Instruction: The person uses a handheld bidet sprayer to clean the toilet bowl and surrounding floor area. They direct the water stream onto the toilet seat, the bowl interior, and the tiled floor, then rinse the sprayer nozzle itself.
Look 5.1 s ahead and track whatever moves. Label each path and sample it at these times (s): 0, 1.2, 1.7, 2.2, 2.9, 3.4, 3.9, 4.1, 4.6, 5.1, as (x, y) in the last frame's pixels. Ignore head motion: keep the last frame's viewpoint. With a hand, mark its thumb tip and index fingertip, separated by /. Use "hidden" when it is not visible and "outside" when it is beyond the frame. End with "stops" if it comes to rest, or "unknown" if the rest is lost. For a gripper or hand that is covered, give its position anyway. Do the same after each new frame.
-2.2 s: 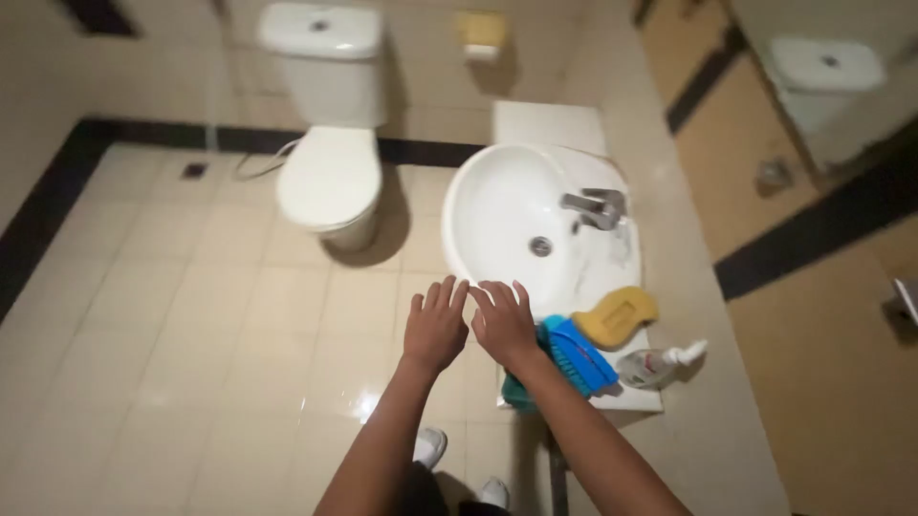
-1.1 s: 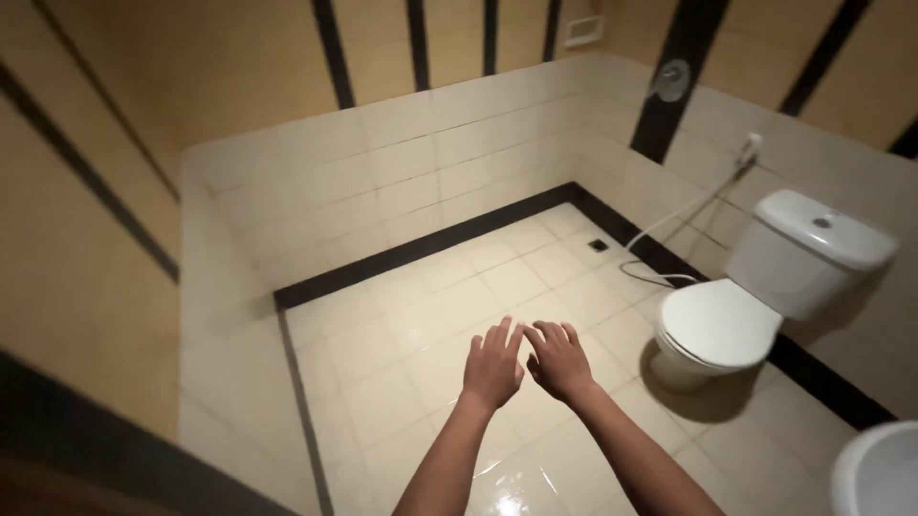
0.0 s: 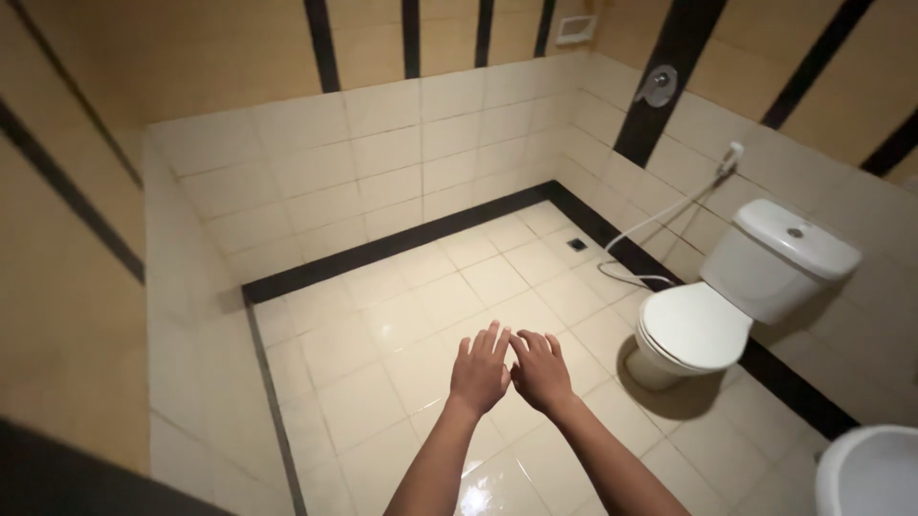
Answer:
left hand: (503, 368)/(506, 328) (608, 271)/(612, 238) (571, 241)/(578, 211) (579, 254)/(590, 228) (704, 277)/(715, 244) (756, 285)/(768, 253) (798, 260)/(813, 234) (812, 246)/(823, 220) (810, 225)/(816, 199) (755, 215)/(745, 195)
right hand: (517, 368)/(511, 336) (616, 263)/(618, 239) (577, 242)/(581, 219) (588, 258)/(593, 235) (713, 275)/(720, 250) (764, 286)/(771, 263) (822, 275)/(825, 251) (838, 256)/(843, 233) (828, 228)/(825, 206) (752, 215)/(742, 193)

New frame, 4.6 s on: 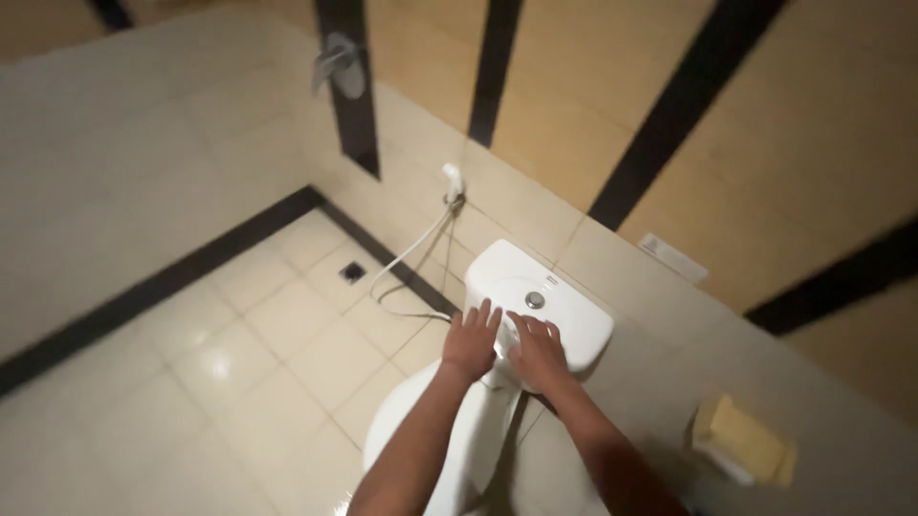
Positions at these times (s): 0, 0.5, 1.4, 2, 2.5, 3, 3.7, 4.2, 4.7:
left hand: (491, 354)/(497, 307) (419, 347)/(405, 316) (326, 281)/(305, 243) (312, 278)/(291, 238) (339, 293)/(314, 254) (396, 296)/(374, 264) (463, 283)/(437, 257) (451, 260)/(426, 234) (455, 225)/(424, 214)
right hand: (515, 351)/(511, 313) (420, 344)/(403, 310) (332, 271)/(312, 235) (317, 280)/(301, 246) (345, 282)/(322, 247) (419, 239)/(404, 207) (450, 220)/(431, 194) (456, 219)/(438, 191) (450, 215)/(437, 182)

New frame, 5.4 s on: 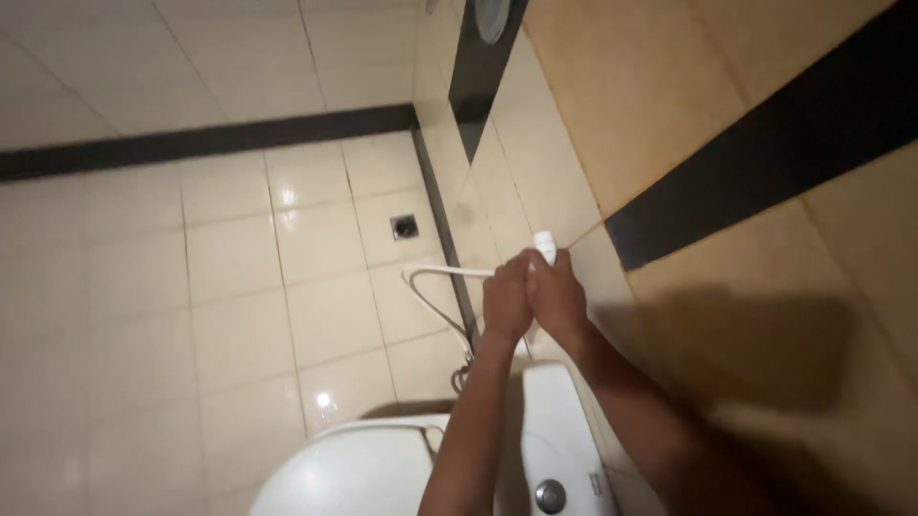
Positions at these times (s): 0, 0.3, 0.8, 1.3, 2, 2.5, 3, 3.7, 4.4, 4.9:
white handheld bidet sprayer: (544, 249) (544, 245) (447, 284) (387, 401) (441, 449) (426, 451) (447, 416) (531, 413) (522, 381) (556, 369)
left hand: (531, 274)/(527, 256) (532, 264)/(533, 256) (447, 307)/(440, 290) (390, 422)/(375, 394) (442, 465)/(425, 434) (432, 470)/(411, 442) (453, 431)/(431, 403) (516, 426)/(503, 401) (508, 402)/(499, 369) (540, 390)/(532, 356)
right hand: (528, 278)/(522, 256) (529, 269)/(525, 256) (436, 293)/(444, 251) (394, 412)/(379, 384) (467, 469)/(440, 435) (452, 473)/(429, 444) (476, 453)/(443, 416) (556, 430)/(532, 401) (537, 401)/(523, 370) (575, 400)/(562, 356)

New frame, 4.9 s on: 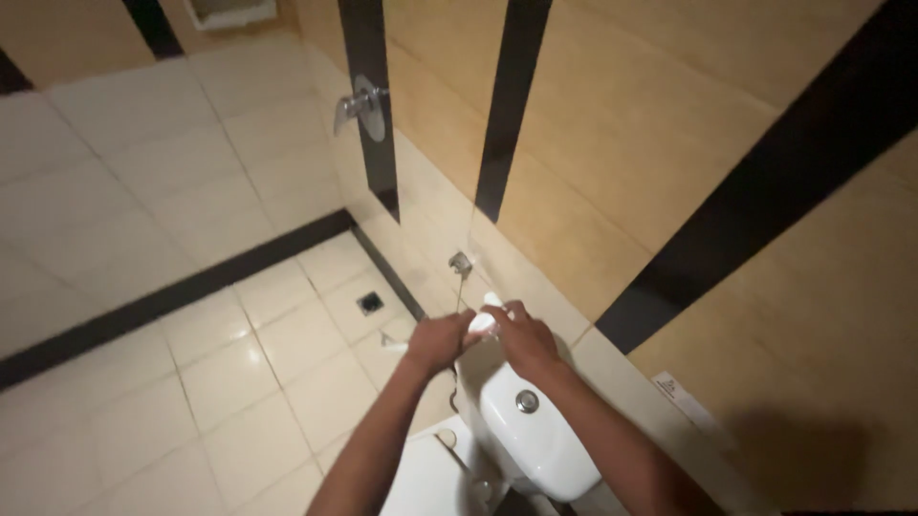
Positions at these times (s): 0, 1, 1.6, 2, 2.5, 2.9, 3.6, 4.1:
white handheld bidet sprayer: (486, 317) (462, 342) (464, 424) (472, 425) (429, 344) (351, 333) (267, 398) (235, 456)
left hand: (482, 336)/(472, 319) (465, 359)/(450, 344) (463, 437)/(455, 421) (473, 441)/(461, 423) (433, 363)/(419, 348) (358, 353)/(344, 337) (283, 415)/(271, 410) (257, 466)/(251, 464)
right hand: (504, 332)/(487, 307) (473, 353)/(463, 331) (482, 438)/(466, 416) (484, 438)/(474, 418) (450, 356)/(428, 337) (366, 342)/(345, 323) (293, 395)/(256, 397) (267, 457)/(238, 446)

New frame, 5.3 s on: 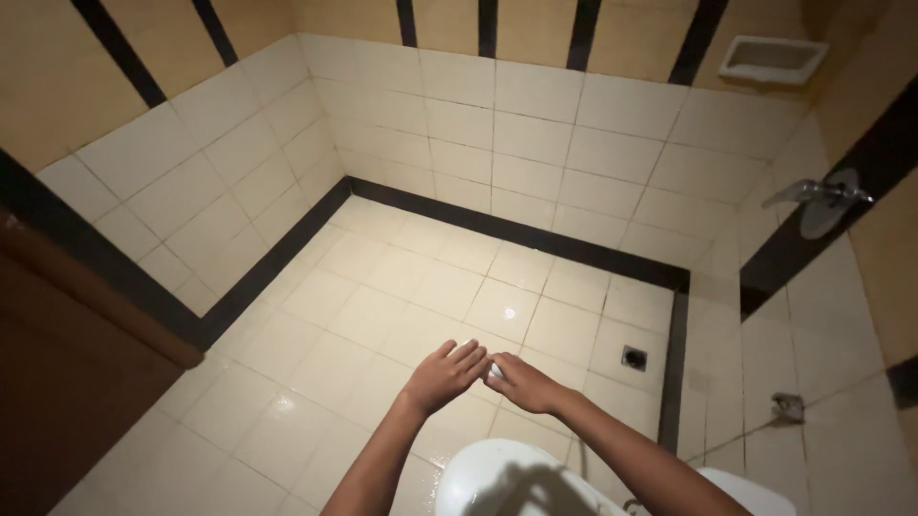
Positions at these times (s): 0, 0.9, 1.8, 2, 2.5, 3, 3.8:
white handheld bidet sprayer: (495, 370) (516, 354) (490, 396) (483, 419) (495, 464) (517, 473) (492, 500)
left hand: (472, 373)/(485, 356) (488, 398)/(486, 366) (474, 416)/(480, 379) (472, 424)/(479, 397) (484, 464)/(482, 457) (506, 479)/(506, 464) (484, 507)/(481, 483)
right hand: (485, 379)/(488, 366) (526, 369)/(527, 360) (500, 407)/(501, 396) (483, 433)/(489, 420) (492, 482)/(496, 461) (518, 486)/(514, 461) (498, 510)/(493, 491)

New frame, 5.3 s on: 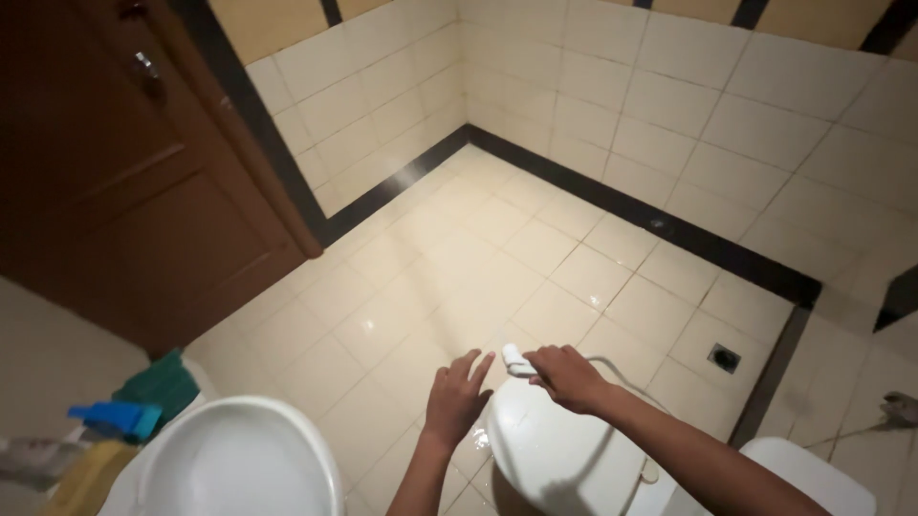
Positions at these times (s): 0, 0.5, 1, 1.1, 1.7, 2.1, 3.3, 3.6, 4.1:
white handheld bidet sprayer: (518, 363) (487, 411) (476, 411) (477, 405) (535, 350) (574, 344) (523, 421) (558, 406) (616, 413)
left hand: (490, 396)/(491, 353) (453, 419)/(457, 380) (443, 435)/(443, 398) (449, 440)/(448, 403) (502, 394)/(510, 360) (530, 379)/(541, 344) (498, 460)/(494, 425) (519, 454)/(520, 421) (573, 446)/(586, 413)
right hand: (529, 386)/(525, 363) (503, 420)/(494, 399) (495, 433)/(486, 412) (492, 419)/(484, 397) (544, 369)/(542, 347) (584, 360)/(582, 345) (533, 437)/(532, 423) (563, 420)/(568, 412) (614, 422)/(623, 415)

